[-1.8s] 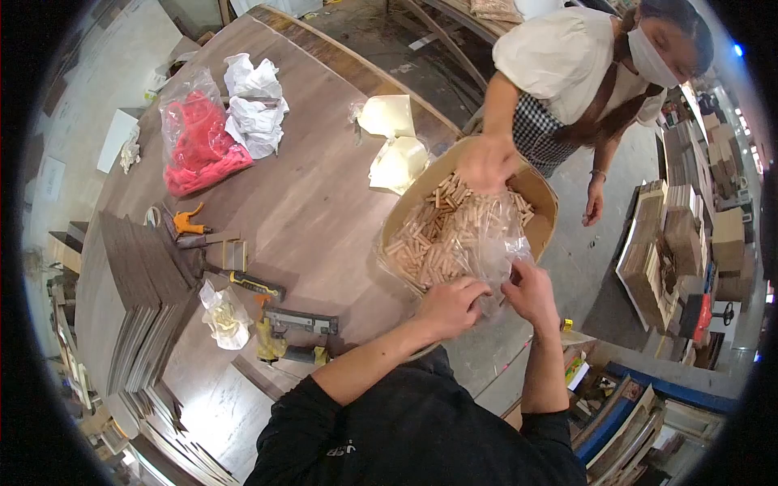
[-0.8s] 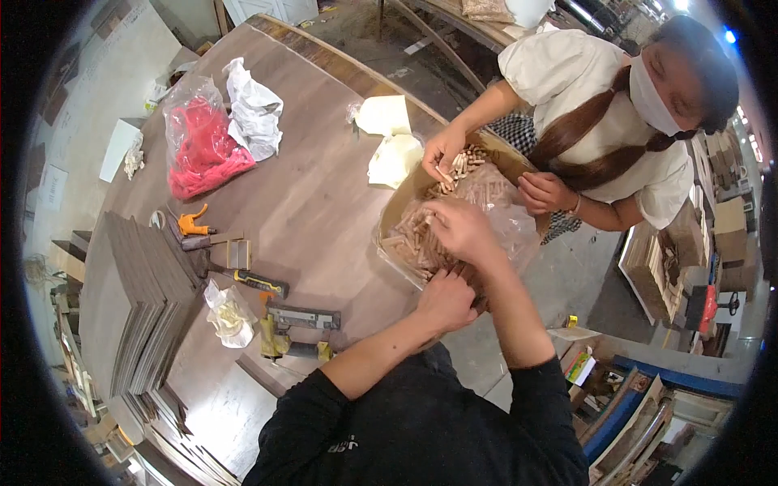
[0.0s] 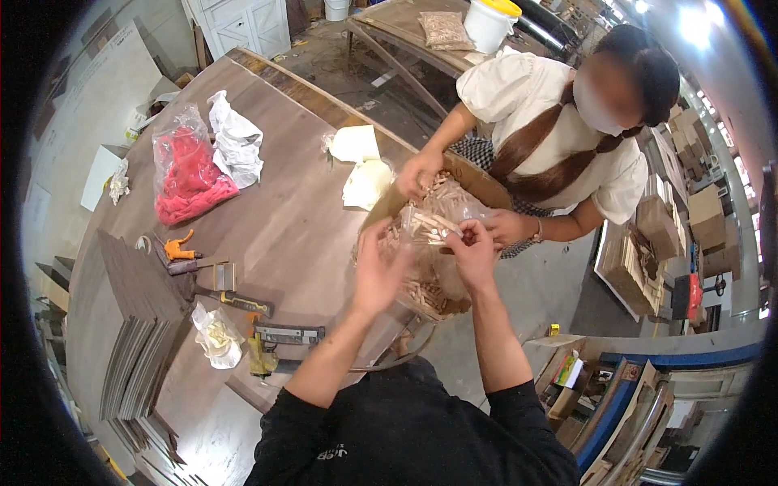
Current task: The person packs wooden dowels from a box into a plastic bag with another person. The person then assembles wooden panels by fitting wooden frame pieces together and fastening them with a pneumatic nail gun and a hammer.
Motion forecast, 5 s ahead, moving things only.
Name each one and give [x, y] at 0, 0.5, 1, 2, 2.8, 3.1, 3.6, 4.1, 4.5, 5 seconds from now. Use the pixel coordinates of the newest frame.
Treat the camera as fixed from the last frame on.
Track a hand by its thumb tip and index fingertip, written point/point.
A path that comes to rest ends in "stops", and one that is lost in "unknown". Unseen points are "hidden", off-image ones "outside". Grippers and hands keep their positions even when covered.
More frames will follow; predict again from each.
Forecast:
small clear plastic bag: [423, 237] [423, 277] [418, 284] [409, 272] [384, 256] [389, 264] [402, 272] [399, 276] stops
left hand: [409, 245]/[397, 226] [416, 267]/[417, 266] [412, 276]/[418, 280] [402, 269]/[404, 271] [367, 265]/[369, 269] [376, 256]/[372, 245] [393, 269]/[392, 265] [402, 281]/[400, 275] [400, 282]/[396, 278] [397, 281]/[394, 278]
right hand: [448, 233]/[454, 229] [437, 274]/[440, 259] [425, 277]/[416, 269] [432, 252]/[437, 244] [391, 240]/[405, 213] [407, 257]/[402, 243] [414, 265]/[420, 247] [409, 277]/[408, 273] stops

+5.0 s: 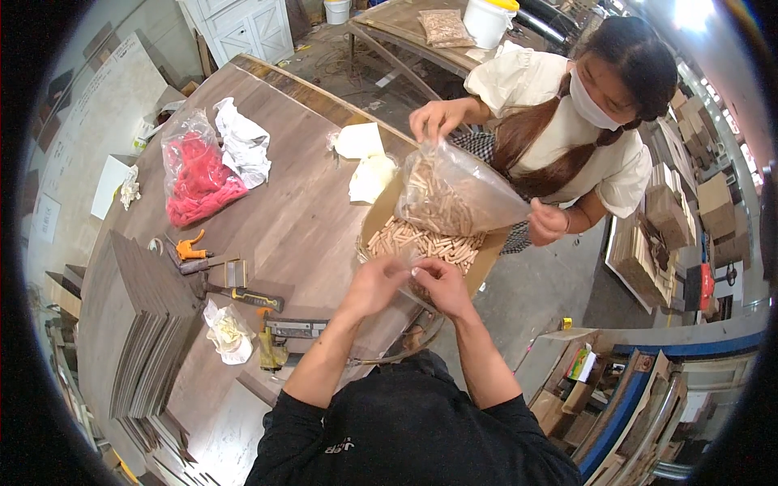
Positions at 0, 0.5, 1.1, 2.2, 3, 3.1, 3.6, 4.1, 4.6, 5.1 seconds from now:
small clear plastic bag: [404, 267] [404, 270] [403, 273] [402, 271] [402, 274] [398, 271] [391, 259] [414, 247] [417, 253] [408, 249]
left hand: [405, 272]/[402, 269] [402, 270]/[399, 267] [408, 274]/[402, 271] [404, 274]/[402, 270] [395, 274]/[395, 267] [399, 272]/[398, 265] [393, 263]/[400, 260] [429, 268]/[425, 267] [422, 248]/[418, 244] [384, 236]/[379, 233]
right hand: [416, 270]/[412, 267] [417, 270]/[413, 267] [416, 272]/[413, 271] [410, 273]/[411, 269] [412, 270]/[413, 253] [413, 271]/[414, 255] [403, 252]/[400, 245] [444, 222]/[441, 219] [444, 236]/[437, 232] [434, 217]/[442, 207]

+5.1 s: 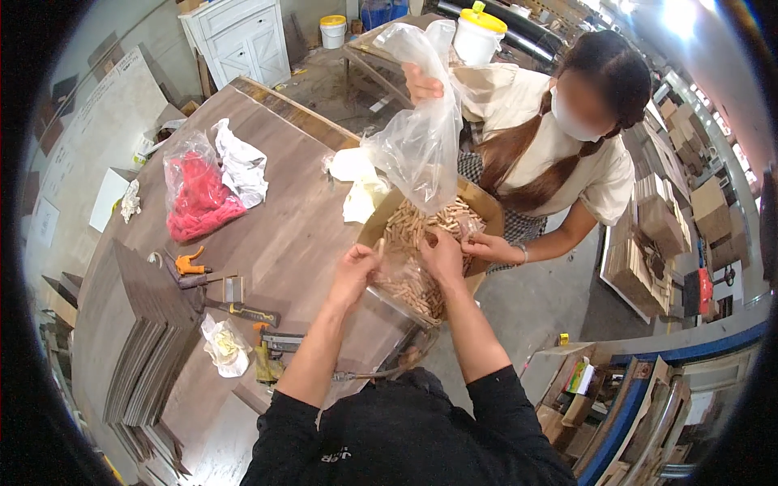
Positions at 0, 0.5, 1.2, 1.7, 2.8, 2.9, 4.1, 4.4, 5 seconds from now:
single wooden dowel: hidden [398, 274] [411, 293] [419, 296] [505, 231] [504, 231] [477, 270] hidden hidden
left hand: [376, 254]/[372, 252] [390, 271]/[398, 271] [404, 294]/[411, 289] [411, 296]/[416, 292] [378, 337]/[375, 324] [377, 341]/[373, 328] [387, 358]/[384, 336] stops
right hand: [425, 237]/[432, 227] [413, 275]/[411, 259] [419, 294]/[413, 282] [426, 298]/[420, 285] [510, 239]/[504, 234] [510, 238]/[503, 234] [478, 269]/[483, 259] [423, 270]/[420, 256] [453, 263]/[454, 251]

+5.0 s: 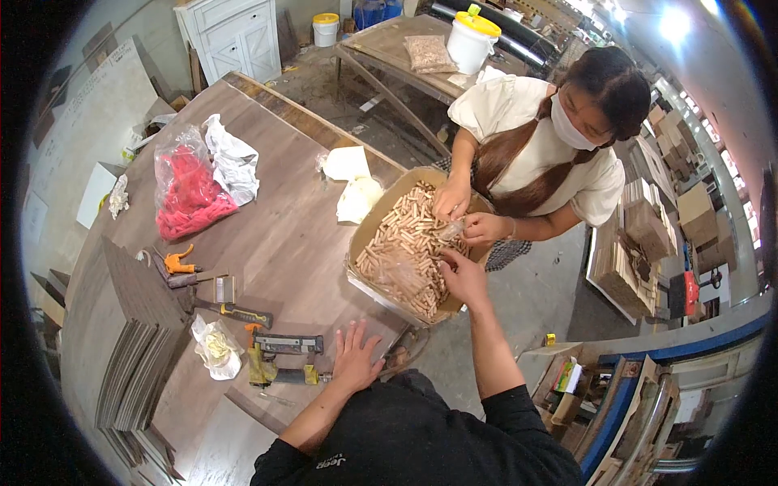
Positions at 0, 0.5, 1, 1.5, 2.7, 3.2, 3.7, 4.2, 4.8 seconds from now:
right hand: [446, 263]/[447, 252] [427, 249]/[426, 235] [412, 233]/[412, 224] [448, 236]/[446, 223] [425, 283]/[427, 277] [424, 281]/[425, 276] [428, 270]/[429, 263] [414, 249]/[421, 244] [439, 255]/[438, 252]

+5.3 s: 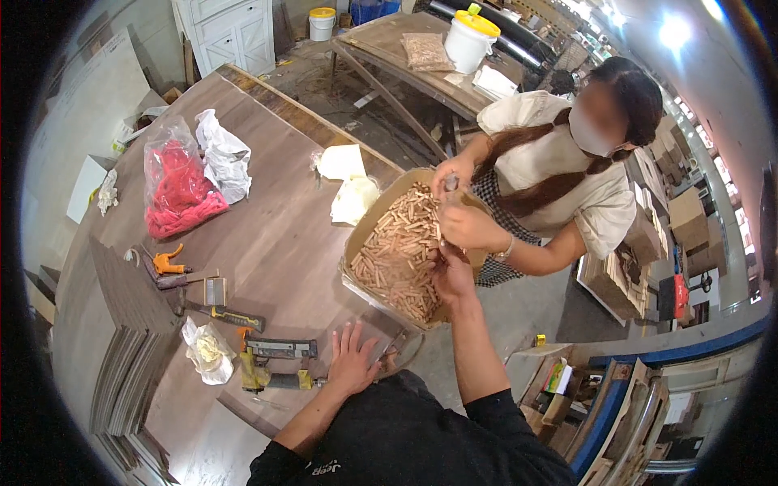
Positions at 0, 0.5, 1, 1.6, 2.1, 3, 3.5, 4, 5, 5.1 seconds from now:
single wooden dowel: hidden [445, 238] [449, 223] [456, 229] [425, 239] [452, 242] [499, 182] [517, 152] hidden hidden
left hand: [379, 362]/[376, 336] [379, 361]/[376, 335] [379, 361]/[376, 335] [379, 361]/[375, 336] [379, 361]/[376, 336] [378, 358]/[372, 332] [369, 335]/[351, 319] [359, 341]/[339, 318] stops
right hand: [443, 239]/[436, 236] [441, 237]/[440, 228] [448, 230]/[451, 225] [456, 228]/[450, 228] [428, 244]/[428, 235] [456, 242]/[453, 240] [505, 187]/[504, 184] [522, 157]/[516, 155] [557, 181]/[551, 182] [546, 206]/[541, 209]

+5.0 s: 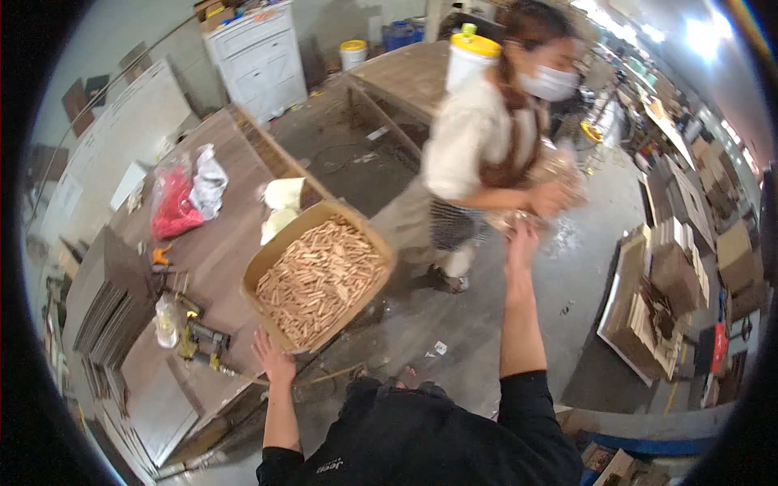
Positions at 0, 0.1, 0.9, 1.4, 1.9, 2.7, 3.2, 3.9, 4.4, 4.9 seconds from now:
cardboard box of wooden dowels: [319, 276] [319, 276] [331, 284] [448, 199] [445, 178] [433, 79] [433, 79] [433, 79] hidden hidden
left hand: [287, 352]/[270, 328] [286, 351]/[271, 328] [308, 349]/[290, 322] [419, 255]/[397, 233] [432, 213]/[431, 213] [470, 126]/[468, 126] [418, 229]/[419, 237] [454, 377]/[461, 371] [401, 449]/[402, 447] outside
right hand: [516, 216]/[510, 218] [501, 247]/[496, 251] [385, 307]/[386, 297] [494, 234]/[489, 223] [482, 183]/[478, 176] [510, 224]/[510, 233] [486, 194]/[486, 199] [455, 295]/[450, 297] [330, 394]/[323, 393] [212, 395]/[203, 381]

